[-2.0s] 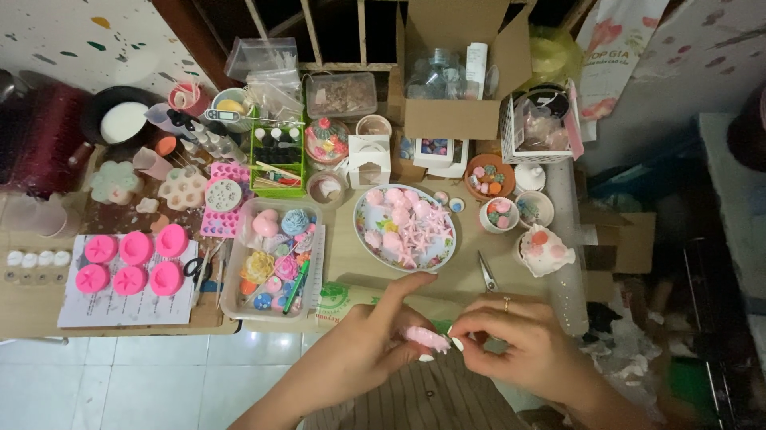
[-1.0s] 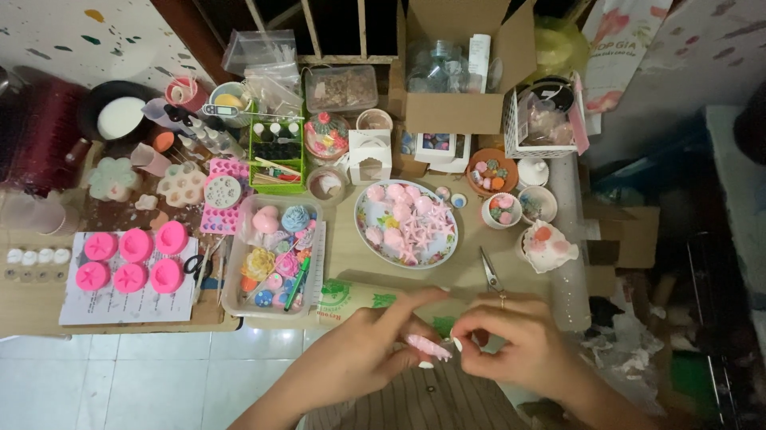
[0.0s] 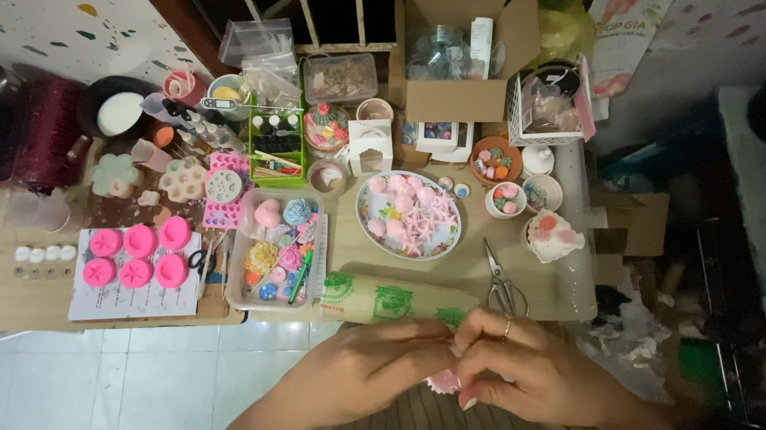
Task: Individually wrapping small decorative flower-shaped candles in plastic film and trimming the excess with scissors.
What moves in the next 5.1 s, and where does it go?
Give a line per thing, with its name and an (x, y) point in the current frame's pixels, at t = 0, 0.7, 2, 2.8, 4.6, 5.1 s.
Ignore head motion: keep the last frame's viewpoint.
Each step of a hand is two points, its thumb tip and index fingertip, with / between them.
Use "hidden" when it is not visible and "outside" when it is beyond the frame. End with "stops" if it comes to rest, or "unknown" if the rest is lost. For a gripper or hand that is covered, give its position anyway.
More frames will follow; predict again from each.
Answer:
pink shell-shaped candle: (444, 380) (450, 371) (442, 299) (444, 307) hidden (370, 202)
left hand: (415, 383)/(443, 356) (427, 382)/(445, 365) (443, 322)/(428, 256) (433, 321)/(435, 287) (372, 197)/(387, 185) (363, 196)/(372, 183)
right hand: (462, 405)/(469, 375) (450, 364)/(461, 354) (464, 323)/(478, 288) (472, 277)/(465, 275) (530, 374)/(523, 373) (524, 374)/(523, 372)

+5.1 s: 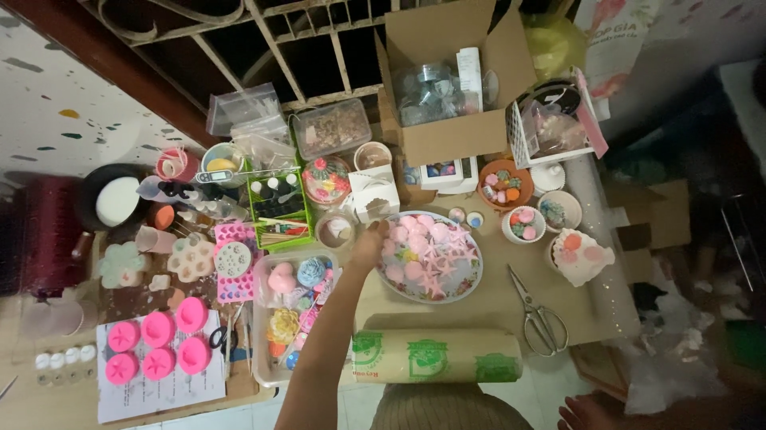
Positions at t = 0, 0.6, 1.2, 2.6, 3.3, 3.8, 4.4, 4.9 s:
left hand: (380, 243)/(386, 228) (345, 291)/(347, 278) (349, 355)/(343, 342) (360, 355)/(347, 349) (359, 350)/(344, 347) stops
right hand: (578, 396)/(576, 392) (529, 359)/(534, 355) (509, 329)/(507, 326) (505, 328)/(503, 324) (505, 328)/(502, 321) (502, 326)/(498, 316) (494, 318)/(495, 315) (504, 326)/(504, 318)

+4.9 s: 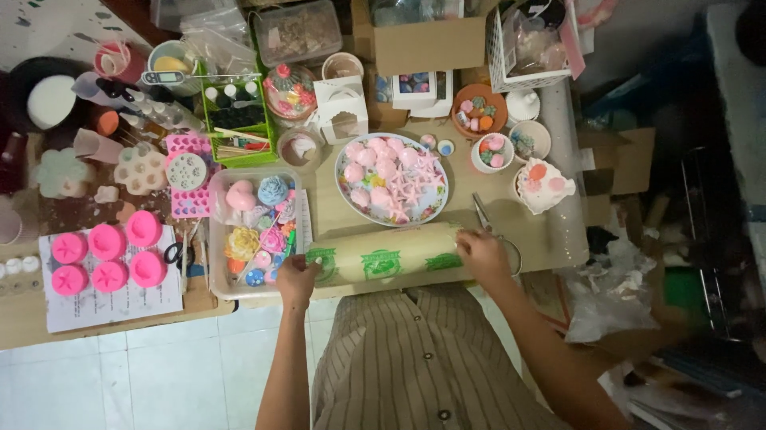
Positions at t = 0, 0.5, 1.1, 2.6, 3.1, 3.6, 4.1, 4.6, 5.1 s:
left hand: (317, 263)/(304, 260) (316, 261)/(304, 259) (315, 261)/(303, 260) (314, 261)/(302, 258) (316, 259)/(303, 257) (315, 261)/(303, 257) (316, 260)/(305, 256) (319, 270)/(311, 275) (348, 256)/(340, 240)
right hand: (461, 245)/(461, 237) (458, 246)/(454, 240) (450, 242)/(453, 237) (454, 242)/(456, 235) (453, 245)/(453, 239) (453, 239)/(453, 233) (456, 248)/(456, 240) (449, 231)/(447, 226) (455, 236)/(454, 233)

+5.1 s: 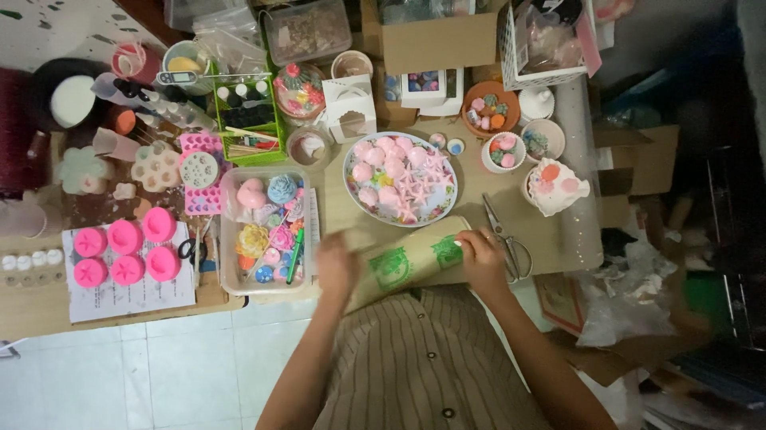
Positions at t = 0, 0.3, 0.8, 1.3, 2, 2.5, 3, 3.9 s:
pink shell-shaped candle: (367, 196) (367, 196) (367, 196) (367, 196) (367, 196) (362, 200) (383, 195) (432, 229)
left hand: (354, 257)/(347, 241) (418, 243)/(424, 237) (416, 233)/(417, 231) (423, 243)/(426, 233) (452, 261)/(459, 255) (445, 258)/(446, 251) (444, 259)/(451, 253) (444, 221)/(453, 217)
right hand: (461, 240)/(460, 237) (465, 241)/(465, 239) (469, 239)/(470, 235) (466, 247)/(466, 244) (379, 202)/(373, 187) (359, 209)/(360, 192) (380, 206)/(379, 188) (449, 228)/(440, 221)

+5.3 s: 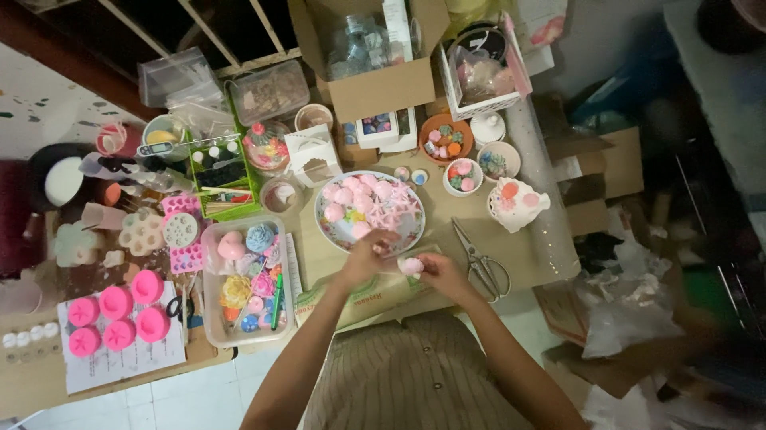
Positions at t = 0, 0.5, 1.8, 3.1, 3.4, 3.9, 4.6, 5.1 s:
pink shell-shaped candle: (410, 266) (412, 267) (417, 259) (424, 253) (423, 252) (414, 245) (420, 215) (423, 249)
large metal scissors: (475, 259) (475, 259) (469, 245) (478, 287) (456, 294) (421, 290) (494, 264) (492, 256)
left hand: (397, 259)/(401, 237) (411, 279)/(415, 258) (415, 269)/(422, 255) (425, 265)/(432, 250) (421, 261)/(428, 250) (412, 255)/(418, 242) (416, 222)/(421, 208) (420, 259)/(423, 239)
right hand: (418, 276)/(413, 260) (415, 276)/(413, 266) (485, 268)/(486, 252) (497, 305)/(501, 282) (464, 314)/(473, 292) (423, 311)/(437, 290) (488, 279)/(507, 280) (484, 262)/(495, 257)

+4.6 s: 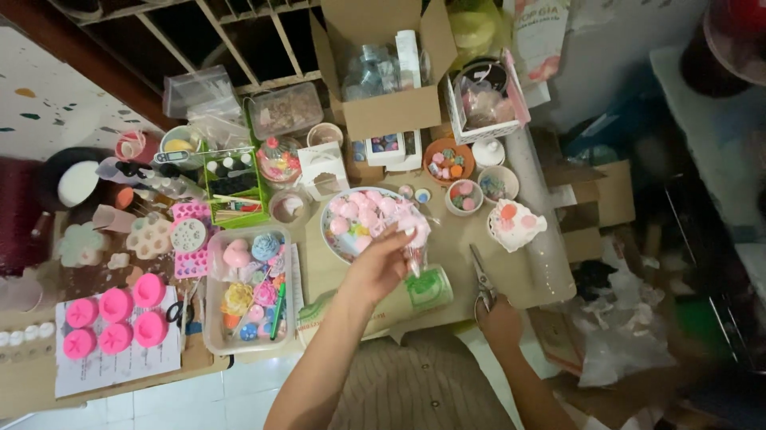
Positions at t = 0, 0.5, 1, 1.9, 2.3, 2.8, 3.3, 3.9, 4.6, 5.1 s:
pink shell-shaped candle: (414, 231) (414, 261) (401, 282) (415, 312) (420, 311) (416, 304) (404, 301) (410, 310) stops
large metal scissors: (483, 284) (480, 274) (469, 279) (402, 312) stops
left hand: (409, 235)/(415, 223) (411, 268)/(416, 249) (400, 295)/(400, 269) (415, 326)/(416, 299) (422, 329)/(404, 271) (418, 329)/(408, 257) (410, 314)/(394, 246) (408, 323)/(408, 258) (416, 320)/(408, 274) (416, 320)/(414, 271)
right hand: (478, 301)/(496, 303) (474, 282)/(485, 277) (441, 273)/(444, 266) (435, 306)/(427, 290) (431, 297)/(396, 294) (441, 299)/(417, 289) (423, 318)/(432, 292) (432, 307)/(441, 302) (428, 285)/(414, 271) (432, 287)/(414, 276)

